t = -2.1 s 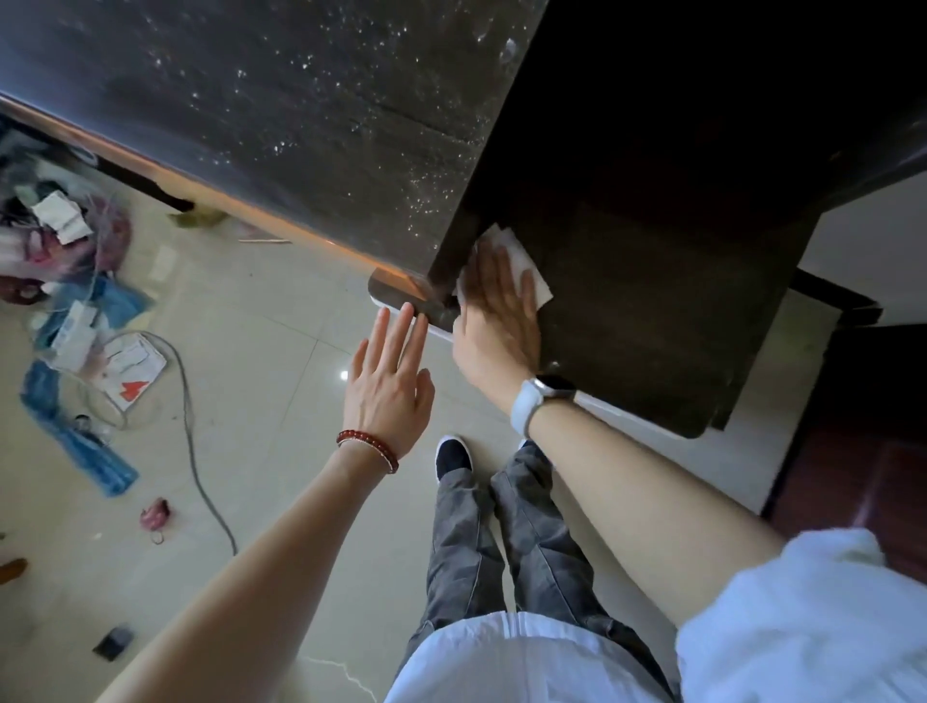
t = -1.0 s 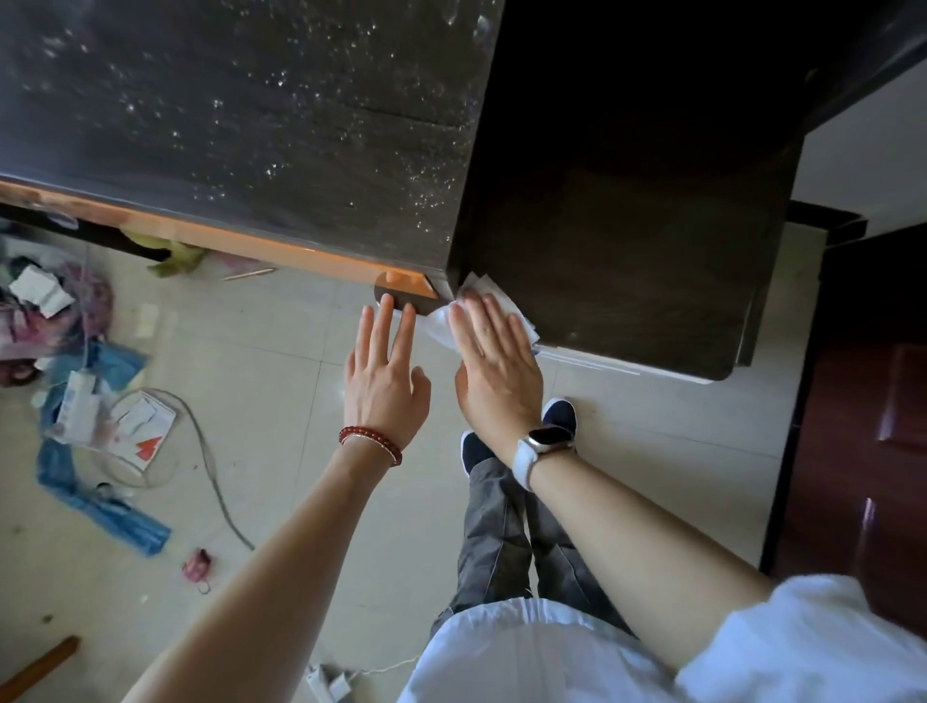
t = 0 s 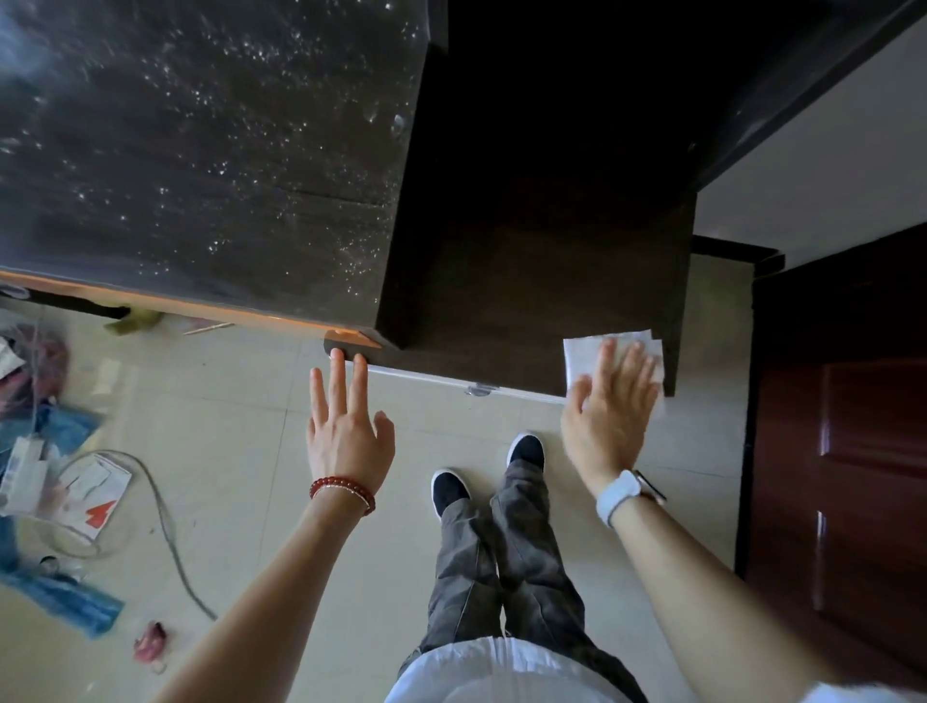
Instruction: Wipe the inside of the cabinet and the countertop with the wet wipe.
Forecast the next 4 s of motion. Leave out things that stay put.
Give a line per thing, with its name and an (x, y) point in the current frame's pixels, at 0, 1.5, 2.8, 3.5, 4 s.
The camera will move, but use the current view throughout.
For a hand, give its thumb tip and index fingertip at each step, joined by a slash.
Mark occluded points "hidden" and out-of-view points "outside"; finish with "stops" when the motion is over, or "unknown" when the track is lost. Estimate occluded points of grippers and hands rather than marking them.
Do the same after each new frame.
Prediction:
white wet wipe: (613, 368) (408, 459) (394, 366) (369, 461) (323, 331)
left hand: (379, 408)/(355, 352) (391, 414)/(400, 420) (404, 362)/(378, 352) (361, 426)/(366, 426) (256, 264)/(254, 299)
right hand: (583, 374)/(609, 337) (419, 438)/(408, 432) (520, 405)/(513, 335) (487, 401)/(464, 379) (307, 333)/(338, 333)

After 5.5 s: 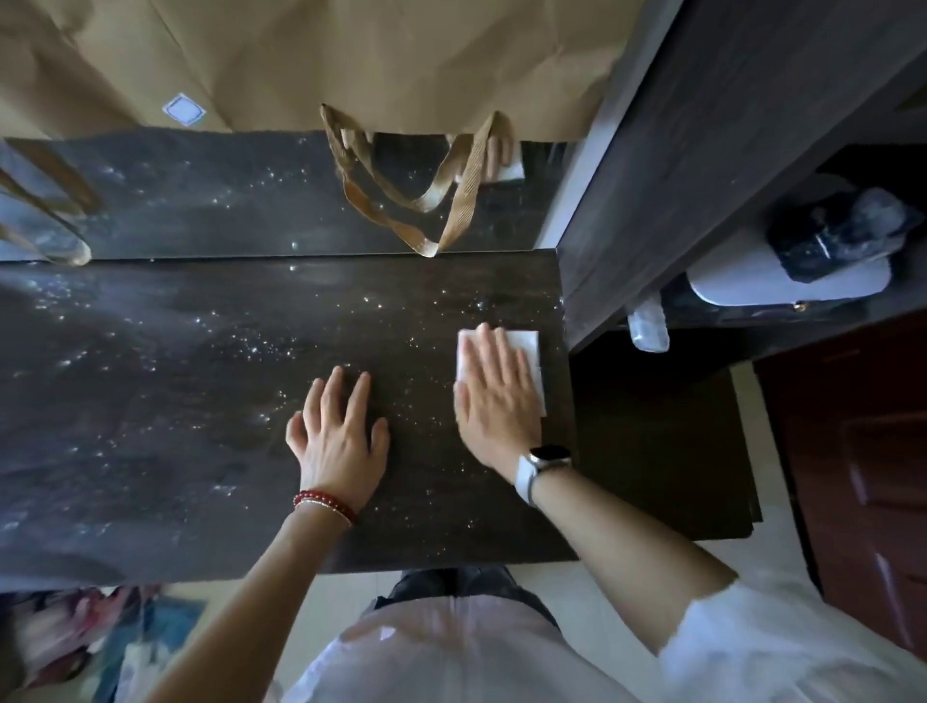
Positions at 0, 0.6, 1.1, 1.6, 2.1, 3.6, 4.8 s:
white wet wipe: (501, 371) (543, 437) (495, 504) (409, 517) (401, 485) (528, 328) (528, 330)
left hand: (382, 419)/(363, 376) (379, 407)/(380, 364) (370, 413)/(377, 367) (372, 411)/(376, 363) (311, 368)/(323, 327) (342, 358)/(338, 320) (341, 357)/(333, 322)
right hand: (466, 382)/(474, 340) (504, 425)/(533, 388) (452, 489)/(493, 458) (366, 531)/(389, 480) (366, 501)/(376, 447) (500, 325)/(528, 304) (493, 350)/(535, 320)

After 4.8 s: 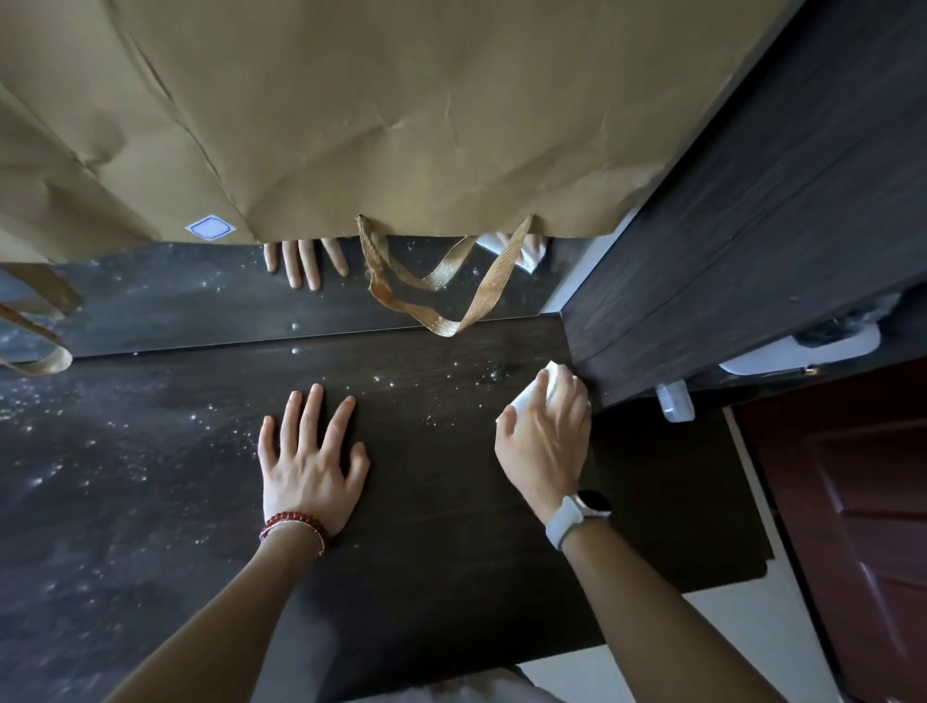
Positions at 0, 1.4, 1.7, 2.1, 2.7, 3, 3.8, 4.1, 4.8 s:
white wet wipe: (543, 396) (531, 363) (462, 394) (419, 370) (304, 373) (269, 409) (211, 474) (419, 484) (228, 603)
left hand: (357, 443)/(341, 404) (353, 439)/(339, 400) (349, 438)/(338, 402) (192, 450)/(175, 408) (110, 460)/(101, 419) (109, 463)/(103, 420) (109, 463)/(102, 420) (96, 489)/(86, 440) (85, 585)/(77, 533)
right hand: (511, 419)/(548, 385) (497, 372)/(515, 347) (444, 408)/(444, 375) (377, 380)/(407, 352) (269, 370)/(304, 343) (238, 422)/(258, 385) (171, 520)/(170, 469) (387, 486)/(400, 440) (180, 643)/(196, 574)

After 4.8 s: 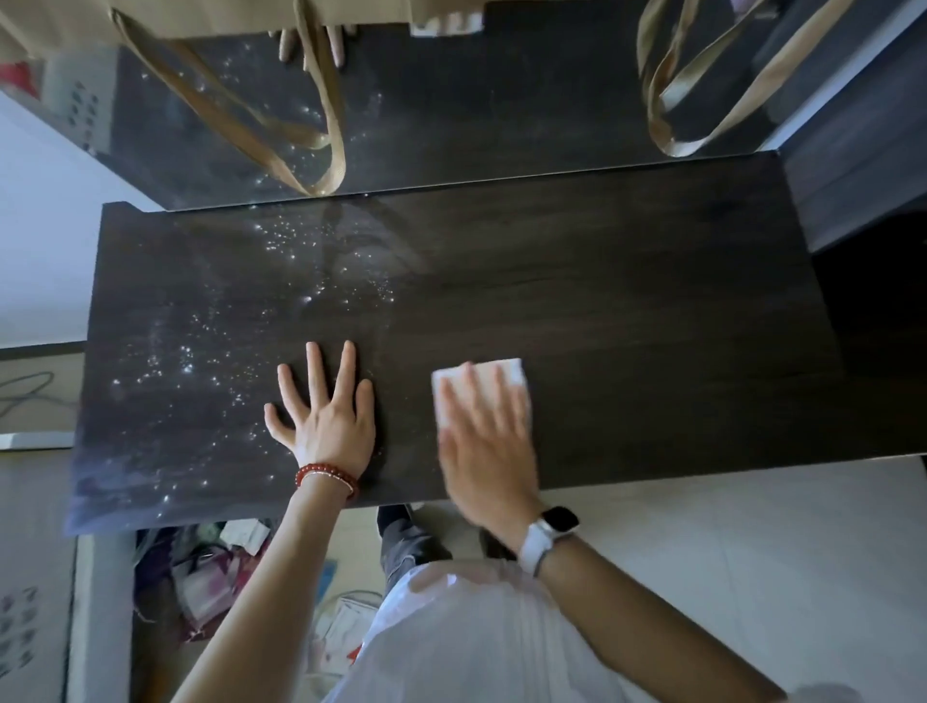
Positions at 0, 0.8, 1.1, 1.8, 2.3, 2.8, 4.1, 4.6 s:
white wet wipe: (481, 400) (255, 461) (257, 438) (123, 496) (229, 424) (184, 324) (110, 453) (298, 448)
left hand: (361, 381)/(347, 341) (127, 457)/(103, 413) (77, 449)/(82, 411) (18, 476)/(61, 458) (100, 457)/(65, 423) (85, 462)/(62, 420) (146, 458)/(144, 412) (318, 464)/(316, 413)
right hand: (448, 427)/(450, 377) (231, 489)/(228, 445) (215, 454)/(244, 404) (109, 539)/(99, 497) (191, 449)/(209, 403) (158, 347)/(150, 299) (280, 463)/(287, 418) (476, 393)/(500, 346)

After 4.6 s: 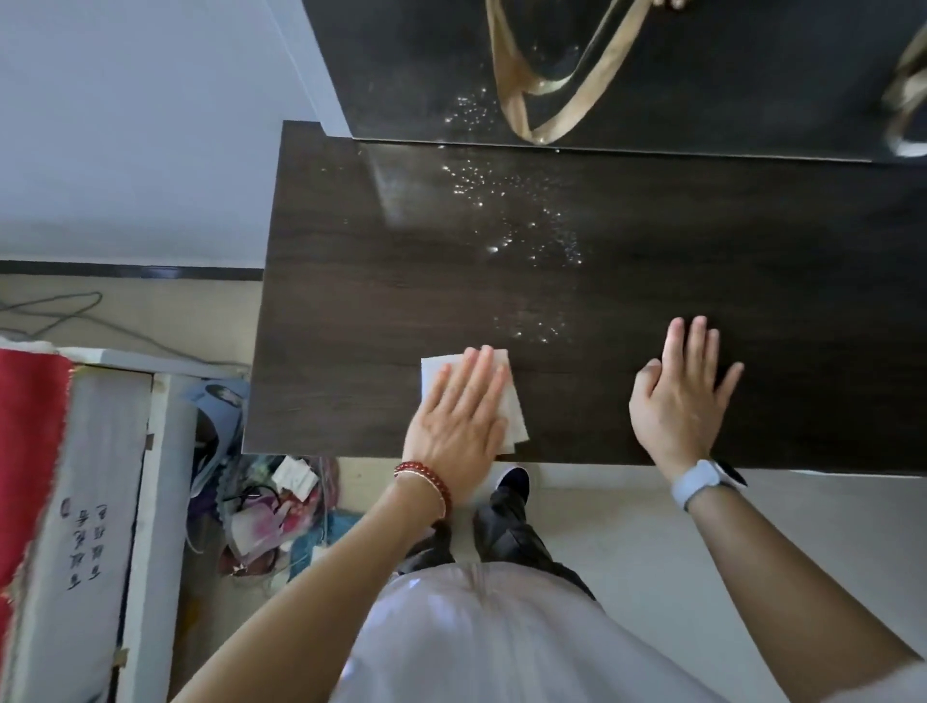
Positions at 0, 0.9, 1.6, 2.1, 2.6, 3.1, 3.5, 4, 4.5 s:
white wet wipe: (472, 397) (564, 317) (660, 408) (566, 350) (598, 344) (312, 294) (318, 178) (422, 232) (579, 246)
left hand: (497, 415)/(489, 366) (595, 327)/(571, 275) (685, 436)/(679, 388) (603, 371)/(580, 317) (627, 370)/(622, 312) (343, 295)/(311, 253) (347, 179)/(313, 141) (452, 243)/(425, 191) (613, 266)/(593, 218)
right hand: (656, 366)/(679, 323) (684, 353)/(696, 317) (767, 390)/(768, 348) (727, 422)/(736, 383) (724, 400)/(759, 366) (602, 301)/(633, 272) (603, 301)/(635, 271) (605, 301)/(633, 272) (696, 309)/(690, 277)

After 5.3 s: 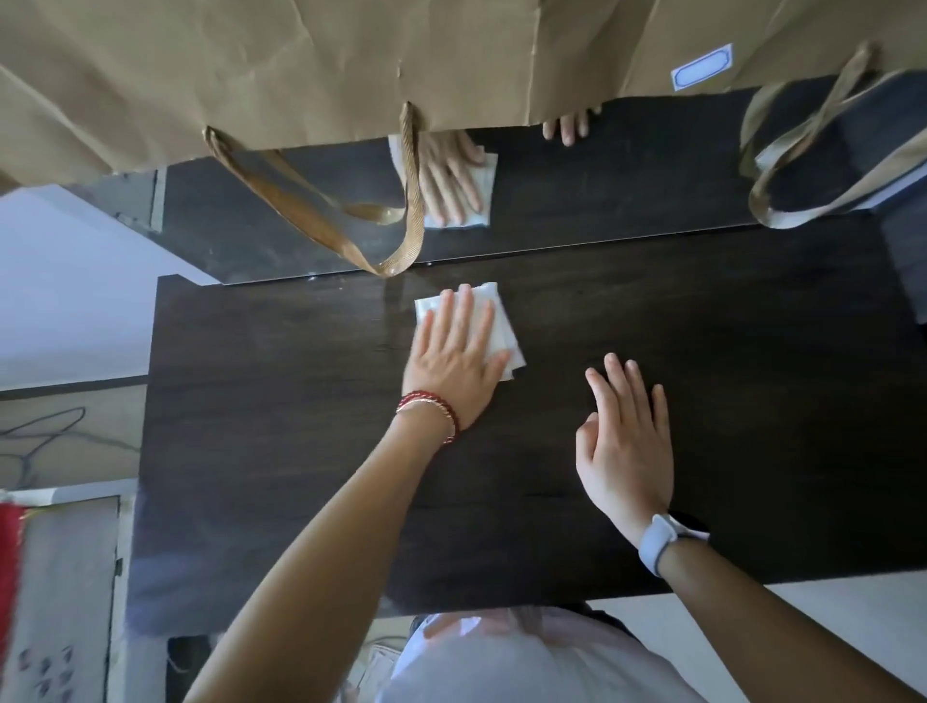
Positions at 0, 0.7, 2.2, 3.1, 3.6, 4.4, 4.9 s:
white wet wipe: (468, 332) (330, 303) (273, 326) (187, 391) (160, 449) (205, 315) (244, 387)
left hand: (501, 344)/(482, 293) (366, 305)/(332, 286) (297, 339)/(287, 297) (145, 409)/(174, 384) (142, 442)/(150, 418) (149, 447)/(148, 415) (126, 449)/(133, 418)
right hand: (599, 415)/(595, 373) (596, 415)/(596, 373) (557, 415)/(572, 373) (213, 413)/(212, 385) (166, 438)/(179, 443) (205, 339)/(192, 293) (246, 418)/(243, 370)

